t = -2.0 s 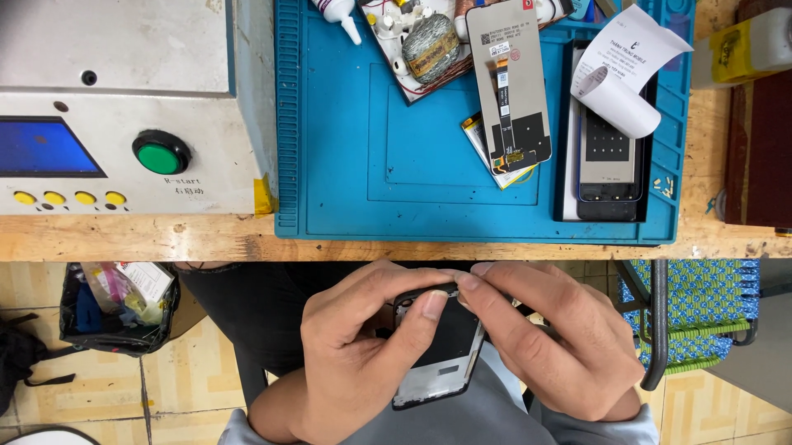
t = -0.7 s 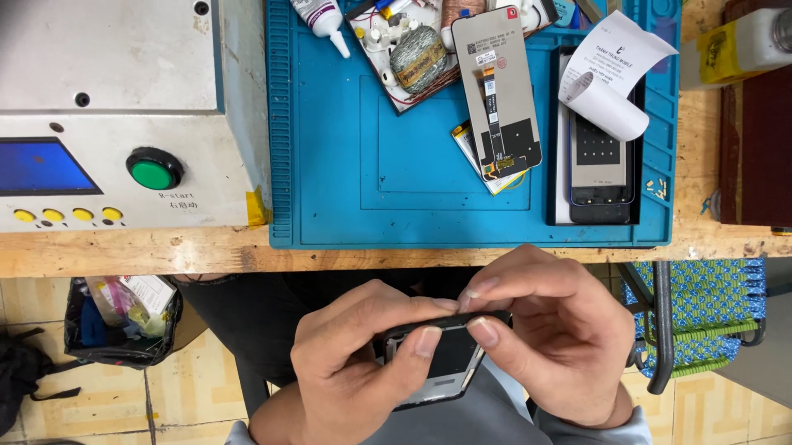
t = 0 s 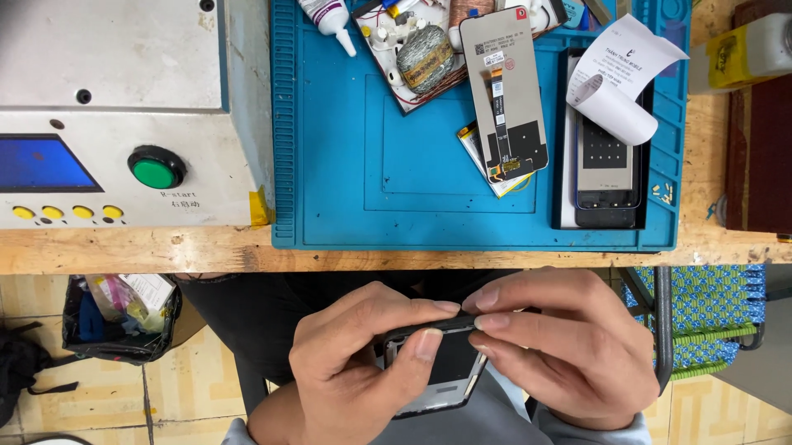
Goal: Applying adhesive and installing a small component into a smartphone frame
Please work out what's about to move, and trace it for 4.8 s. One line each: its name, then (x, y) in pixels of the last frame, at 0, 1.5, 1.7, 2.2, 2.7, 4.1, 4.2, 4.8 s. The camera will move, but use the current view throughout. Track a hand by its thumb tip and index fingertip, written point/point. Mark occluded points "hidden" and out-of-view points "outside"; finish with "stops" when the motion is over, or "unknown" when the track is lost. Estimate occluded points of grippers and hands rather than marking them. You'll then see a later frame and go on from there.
black smartphone frame: (437, 365) (432, 356) (438, 348) (452, 354) (460, 353) (469, 355) stops
left hand: (435, 328)/(444, 306) (430, 314)/(438, 290) (428, 317)/(438, 292) (435, 327)/(427, 287) (447, 316)/(447, 297) (455, 332)/(453, 322) (456, 327)/(452, 321) (453, 337)/(452, 320)
right hand: (478, 339)/(498, 319) (462, 319)/(490, 333) (472, 328)/(498, 288) (471, 317)/(470, 293) (467, 327)/(462, 287) (462, 345)/(462, 314) stops

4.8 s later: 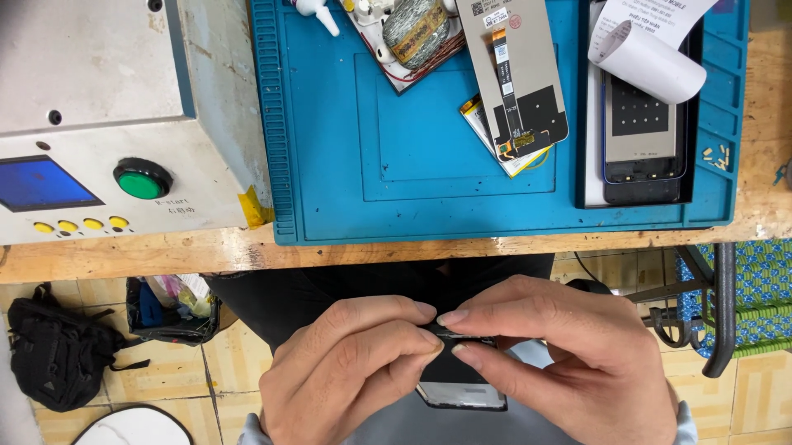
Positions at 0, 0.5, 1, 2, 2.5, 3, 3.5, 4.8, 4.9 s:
black smartphone frame: (457, 367) (458, 366) (462, 364) (457, 363) (450, 351) (454, 348) (453, 348) (442, 344) (442, 345)
left hand: (430, 352)/(431, 331) (435, 347)/(432, 334) (443, 339)/(431, 326) (446, 320)/(433, 311) (448, 312)/(431, 304) (426, 325)/(416, 291) (429, 318)/(419, 297) (446, 301)/(426, 292) (446, 302)/(427, 293)
right hand: (454, 350)/(449, 323) (456, 350)/(447, 323) (458, 349)/(450, 320) (465, 330)/(457, 304) (461, 319)/(464, 298) (472, 304)/(476, 289) (470, 300)/(471, 285) (463, 305)/(456, 285) (462, 307)/(454, 286)

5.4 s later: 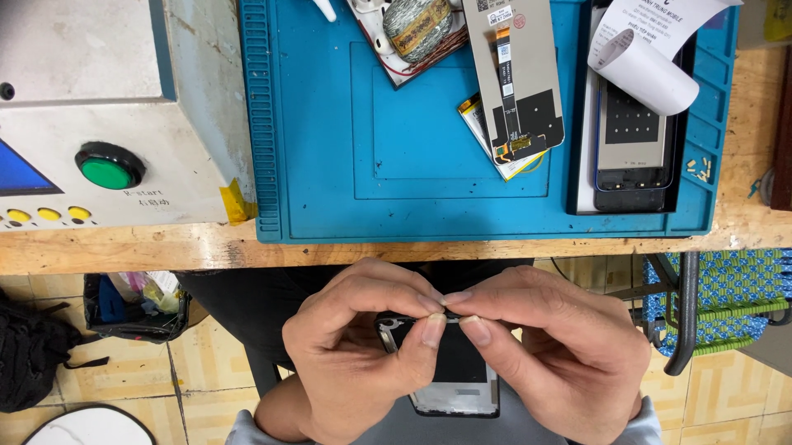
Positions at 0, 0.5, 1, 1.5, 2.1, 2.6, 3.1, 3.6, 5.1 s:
black smartphone frame: (449, 362) (452, 360) (453, 360) (455, 364) (455, 364) (456, 352) (450, 358) (456, 361) (465, 373)
left hand: (446, 311)/(429, 310) (449, 320)/(440, 304) (447, 313)/(438, 303) (453, 313)/(439, 305) (444, 319)/(438, 303) (432, 326)/(421, 288) (431, 324)/(420, 308) (438, 333)/(427, 315) (445, 346)/(438, 312)
right hand: (467, 321)/(460, 302) (472, 314)/(464, 293) (467, 314)/(460, 295) (470, 320)/(463, 298) (475, 316)/(468, 296) (486, 298)/(479, 281) (480, 313)/(472, 295) (473, 327)/(479, 304) (491, 320)/(492, 304)

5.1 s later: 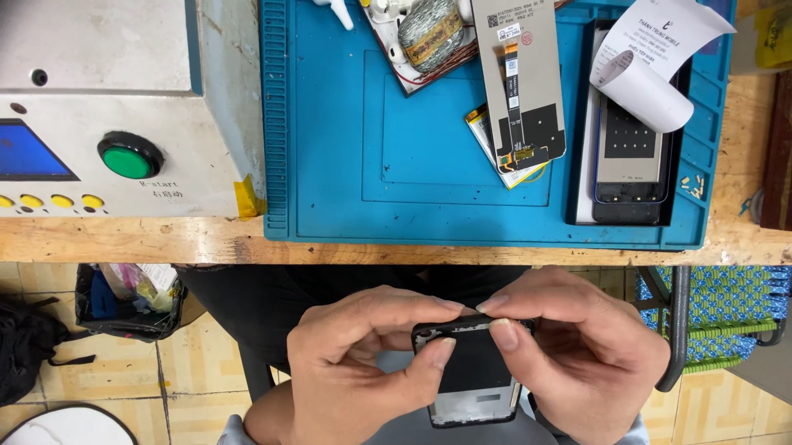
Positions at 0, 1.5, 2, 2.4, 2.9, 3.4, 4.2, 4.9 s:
black smartphone frame: (473, 368) (467, 370) (466, 368) (466, 367) (468, 368) (465, 375) (472, 391) (476, 389)
left hand: (454, 342)/(448, 308) (463, 345)/(450, 324) (465, 344)/(449, 325) (468, 343)/(448, 324) (468, 341)/(449, 324) (464, 346)/(446, 331) (474, 363)/(453, 350) (478, 364)/(456, 352)
right hand: (498, 319)/(499, 303) (482, 337)/(485, 318) (480, 335)/(481, 317) (481, 336)/(482, 318) (482, 337)/(483, 318) (493, 349)/(482, 320) (485, 360)/(487, 337) (483, 361)/(488, 342)

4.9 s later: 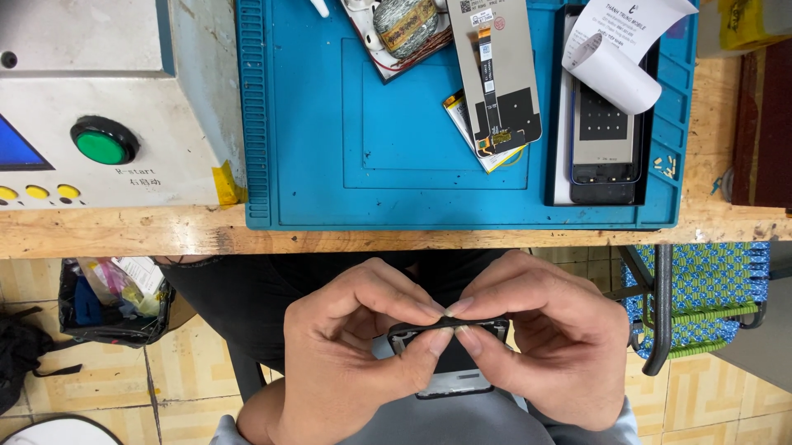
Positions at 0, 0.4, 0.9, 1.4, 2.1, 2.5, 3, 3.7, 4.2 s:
left hand: (453, 334)/(430, 322) (453, 334)/(430, 320) (454, 332)/(431, 317) (445, 320)/(424, 308) (439, 306)/(430, 290) (443, 309)/(430, 295) (445, 312)/(433, 298) (449, 317)/(439, 302) (452, 342)/(446, 315)
right hand: (458, 331)/(462, 312) (457, 332)/(463, 310) (459, 328)/(465, 307) (456, 320)/(458, 296) (448, 314)/(447, 275) (451, 316)/(449, 281) (451, 320)/(449, 284) (456, 327)/(459, 288) (476, 339)/(479, 302)

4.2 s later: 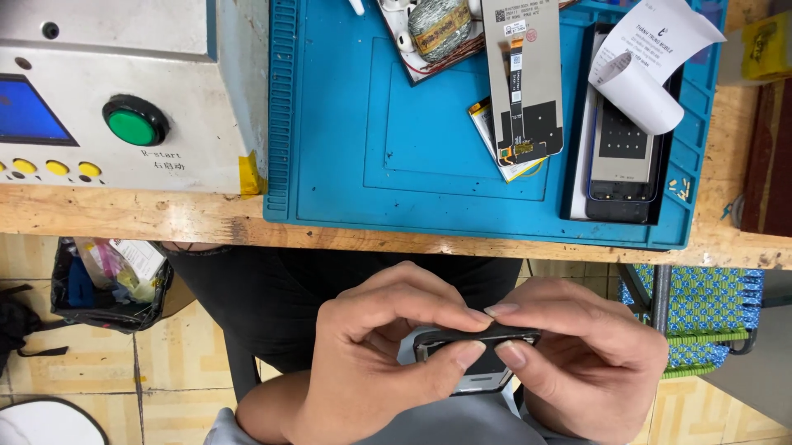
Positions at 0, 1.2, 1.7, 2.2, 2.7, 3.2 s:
black smartphone frame: (474, 360) (491, 374) (466, 344) (470, 358) (468, 347) (465, 354)
left hand: (482, 347)/(478, 319) (447, 324)/(464, 288) (463, 315)/(458, 288) (470, 325)/(464, 310) (435, 318)/(464, 305) (462, 347)/(461, 317)
right hand: (500, 346)/(505, 309) (516, 324)/(506, 287) (481, 322)/(489, 292) (484, 341)/(490, 314) (500, 333)/(509, 307) (501, 343)/(505, 321)

